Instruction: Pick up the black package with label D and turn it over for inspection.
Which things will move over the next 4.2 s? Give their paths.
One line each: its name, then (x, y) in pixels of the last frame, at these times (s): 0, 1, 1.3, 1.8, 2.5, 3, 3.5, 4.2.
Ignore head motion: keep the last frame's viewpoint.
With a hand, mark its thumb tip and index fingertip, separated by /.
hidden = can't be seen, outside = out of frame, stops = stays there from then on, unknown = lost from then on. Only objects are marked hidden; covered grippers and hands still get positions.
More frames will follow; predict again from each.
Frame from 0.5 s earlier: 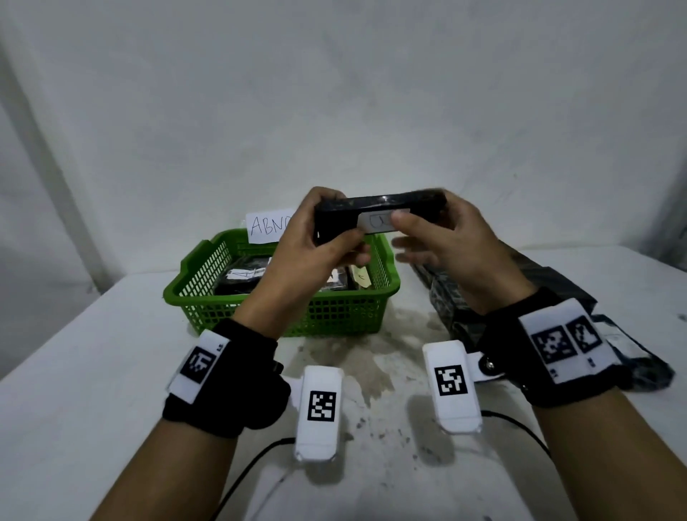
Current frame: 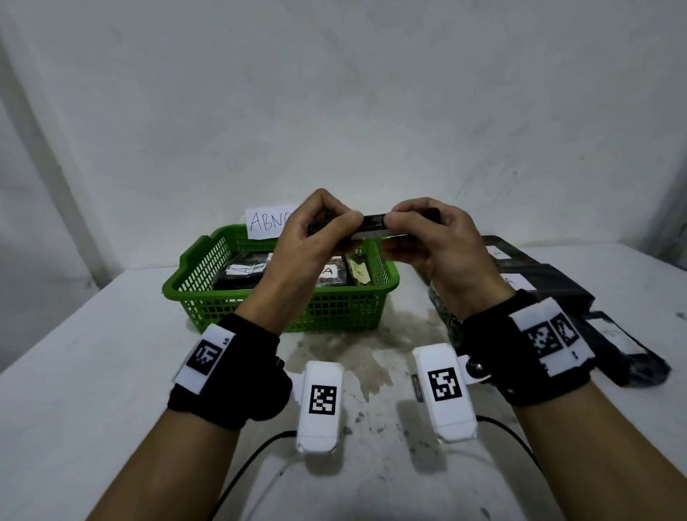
black package with white label D: (375, 223) (378, 225) (376, 226) (377, 224) (391, 222) (391, 228) (407, 230) (385, 232)
left hand: (360, 217)/(354, 224) (358, 214)/(345, 210) (350, 220)/(345, 224) (344, 225)/(346, 204) (372, 229)/(373, 195) (378, 211)/(394, 228) (394, 265)/(395, 240) (369, 273)/(376, 222)
right hand: (385, 215)/(391, 216) (387, 217)/(393, 203) (382, 227)/(397, 220) (390, 232)/(399, 195) (394, 211)/(399, 204) (385, 243)/(394, 195) (398, 212)/(413, 182) (402, 207)/(396, 205)

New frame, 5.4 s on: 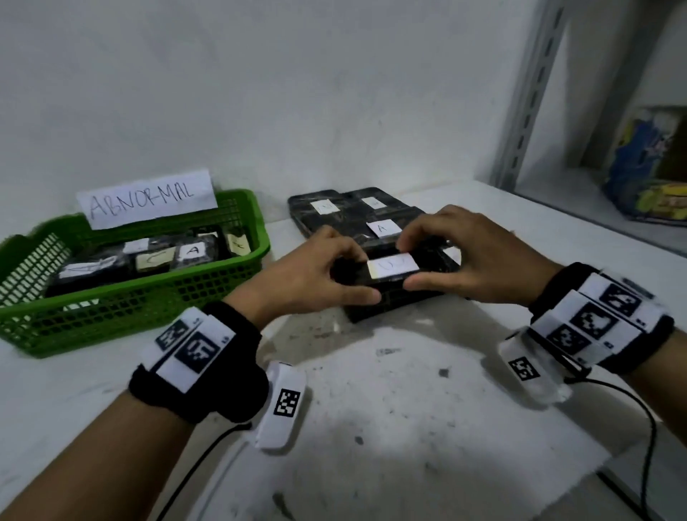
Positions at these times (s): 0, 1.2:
black package with white label D: (393, 270) (349, 259)
left hand: (378, 296)/(368, 266) (345, 262)/(335, 251)
right hand: (405, 285)/(402, 252) (351, 270)/(363, 269)

